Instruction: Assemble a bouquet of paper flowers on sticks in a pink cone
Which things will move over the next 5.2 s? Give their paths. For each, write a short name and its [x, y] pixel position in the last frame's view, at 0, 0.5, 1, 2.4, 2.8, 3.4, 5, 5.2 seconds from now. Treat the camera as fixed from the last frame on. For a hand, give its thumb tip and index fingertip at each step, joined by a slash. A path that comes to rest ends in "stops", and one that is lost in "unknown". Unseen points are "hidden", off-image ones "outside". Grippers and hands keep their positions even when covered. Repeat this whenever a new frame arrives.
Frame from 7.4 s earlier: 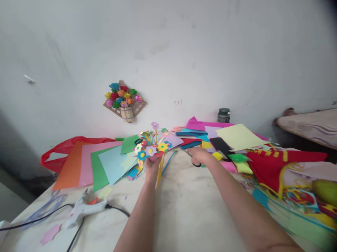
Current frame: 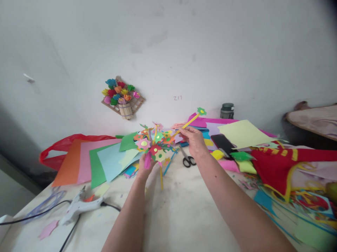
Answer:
paper flower bouquet in pink cone: [153, 146] [154, 147] [154, 144] [152, 148] [149, 150] [148, 150] hidden [147, 149]
green paper flower on yellow stick: [187, 124] [194, 123] [196, 125] [192, 123] [188, 123] [180, 126] [167, 134] [168, 134]
left hand: [158, 158]/[156, 153] [160, 159]/[157, 160] [158, 156]/[151, 153] [154, 158]/[152, 162] stops
right hand: [179, 128]/[182, 132] [190, 123]/[192, 125] [194, 124]/[197, 125] [186, 125]/[187, 127] [175, 131]/[178, 133] [165, 136]/[168, 139] [161, 145]/[159, 146] [161, 146]/[158, 146]

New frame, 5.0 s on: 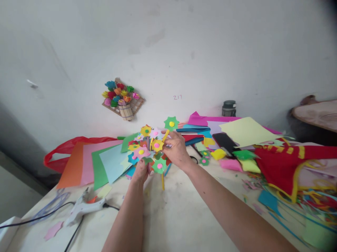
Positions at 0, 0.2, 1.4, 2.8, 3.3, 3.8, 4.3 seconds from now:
paper flower bouquet in pink cone: hidden [147, 150] [148, 150] [144, 143] [138, 147] [137, 149] [135, 148]
green paper flower on yellow stick: [166, 134] [167, 134] [171, 134] [187, 125] [167, 145] [162, 161] [154, 158]
right hand: [161, 145]/[159, 147] [160, 147]/[158, 146] [161, 145]/[159, 147] [175, 130]/[176, 133] [164, 151]/[164, 154] [161, 167]/[162, 169] [172, 167]/[171, 168]

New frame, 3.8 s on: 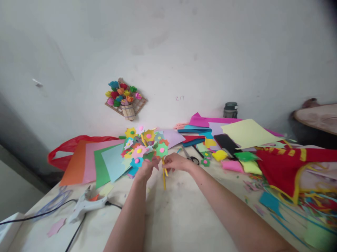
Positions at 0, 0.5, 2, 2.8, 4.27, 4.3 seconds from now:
paper flower bouquet in pink cone: [140, 148] [137, 148] [129, 147] [131, 147] [151, 151] [151, 151]
green paper flower on yellow stick: [164, 160] [157, 158] [145, 144] [146, 144] [165, 164] [165, 164]
black-handled scissors: [190, 158] [190, 158] [169, 157] [169, 156] [179, 156] [179, 156]
left hand: [161, 159]/[158, 161] [157, 158]/[157, 152] [149, 151]/[145, 145] [150, 152]/[147, 147] [165, 167]/[165, 166] [165, 167]/[165, 166]
right hand: [163, 166]/[164, 168] [173, 167]/[173, 168] [165, 158]/[169, 160] [161, 158]/[168, 159] [172, 147]/[175, 149] [172, 147]/[175, 148]

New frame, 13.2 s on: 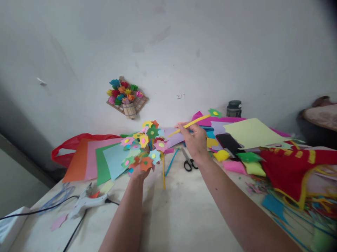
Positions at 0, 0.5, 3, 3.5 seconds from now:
green paper flower on yellow stick: [194, 122] [192, 123] [171, 134] [169, 136]
right hand: [182, 126]/[179, 128] [180, 128]/[177, 130] [157, 146]/[158, 146] [155, 147]/[157, 145]

